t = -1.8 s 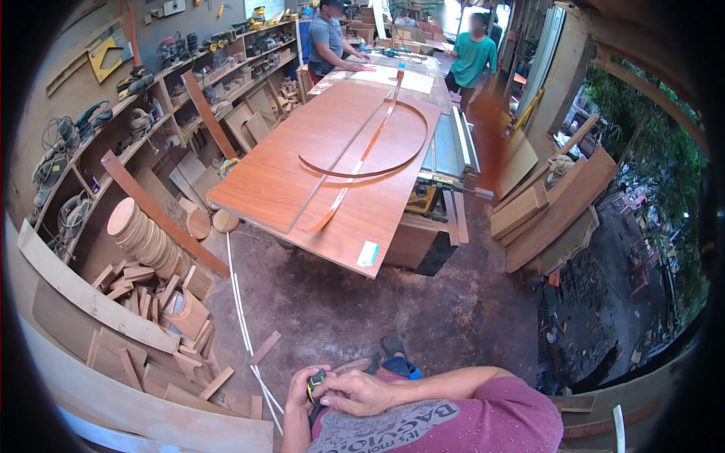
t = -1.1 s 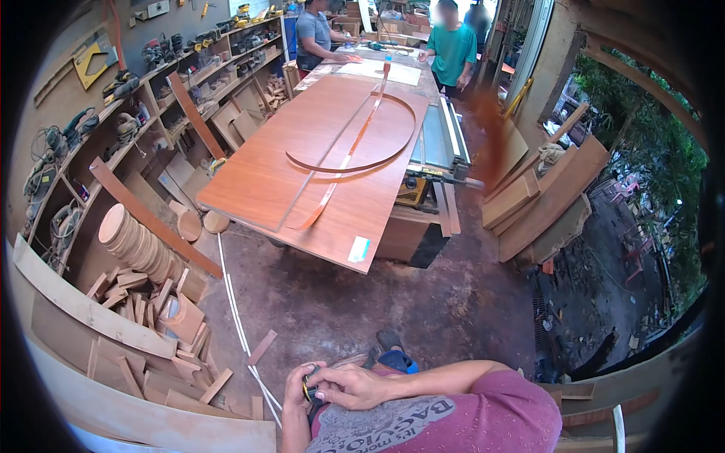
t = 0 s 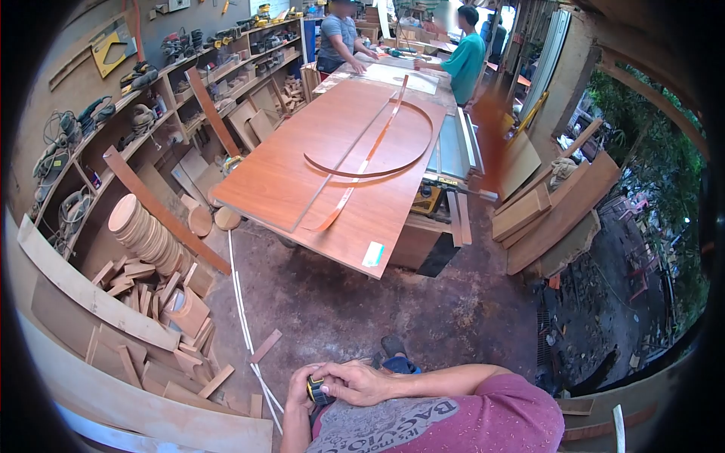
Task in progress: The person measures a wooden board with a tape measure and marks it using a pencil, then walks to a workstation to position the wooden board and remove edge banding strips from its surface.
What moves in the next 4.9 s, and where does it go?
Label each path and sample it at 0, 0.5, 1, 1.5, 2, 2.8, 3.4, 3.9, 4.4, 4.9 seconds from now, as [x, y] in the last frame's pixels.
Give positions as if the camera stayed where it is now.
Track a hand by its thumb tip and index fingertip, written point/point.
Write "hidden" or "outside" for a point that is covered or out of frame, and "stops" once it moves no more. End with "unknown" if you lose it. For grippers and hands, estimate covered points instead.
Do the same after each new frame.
yellow and black tape measure: [319, 392] [320, 391] [294, 381] [225, 318] [179, 219] [178, 156] [225, 117] [236, 110] [236, 113] [221, 127]
left hand: [312, 370]/[323, 367] [313, 369]/[326, 365] [287, 362]/[302, 360] [219, 301]/[230, 298] [178, 209]/[188, 209] [181, 149]/[187, 152] [222, 114]/[226, 116] [235, 108]/[240, 111] [234, 111]/[239, 114] [218, 126]/[223, 128]
right hand: [325, 387]/[315, 378] [328, 383]/[319, 375] [299, 363]/[292, 358] [264, 228]/[264, 225] [224, 143]/[224, 141] [240, 123]/[243, 122] [340, 76]/[344, 73] [341, 71]/[350, 70] [328, 71]/[330, 73] [239, 93]/[240, 93]

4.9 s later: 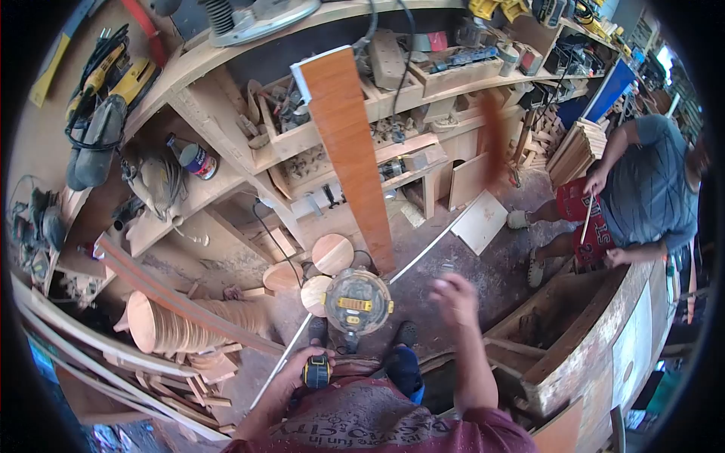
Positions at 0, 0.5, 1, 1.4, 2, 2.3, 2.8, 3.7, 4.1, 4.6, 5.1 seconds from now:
yellow and black tape measure: [317, 371] [228, 353] [212, 336] [245, 334] [279, 425] [259, 452] [240, 442] outside outside outside outside
large reddish-brown laminated board with sticker: [563, 433] [563, 433] [563, 433] [563, 433] outside outside outside outside outside outside outside
left hand: [318, 350]/[331, 354] [228, 336]/[239, 341] [219, 319]/[229, 327] [260, 324]/[265, 338] [297, 424]/[298, 433] outside [253, 444]/[256, 450] outside outside outside outside
right hand: [440, 282]/[441, 277] [327, 170]/[329, 167] [324, 183]/[327, 177] [332, 393]/[344, 390] outside outside outside outside outside stops

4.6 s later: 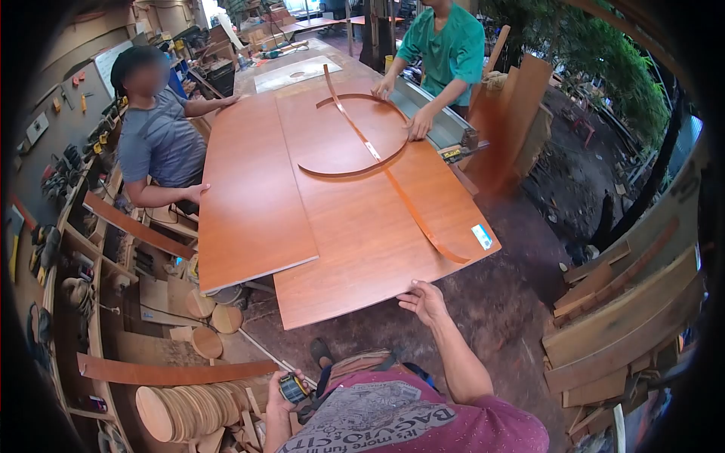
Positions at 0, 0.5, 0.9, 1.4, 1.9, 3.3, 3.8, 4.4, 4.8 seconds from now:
large reddish-brown laminated board with sticker: [357, 185] [351, 183] [348, 183] [349, 178] [348, 189] [328, 173] stops
left hand: [283, 372]/[298, 372] [286, 376]/[302, 375] [287, 370]/[302, 371] [286, 376]/[302, 376] [286, 376]/[301, 376] [289, 370]/[303, 370] [284, 381]/[299, 379] [294, 371]/[308, 371] [298, 366]/[313, 367]
right hand: [416, 281]/[409, 283] [415, 280]/[408, 282] [416, 272]/[410, 270] [410, 278]/[405, 276] [426, 271]/[412, 265] [351, 276]/[343, 281] [421, 297]/[416, 298] [456, 270]/[446, 267] [440, 274]/[438, 271]

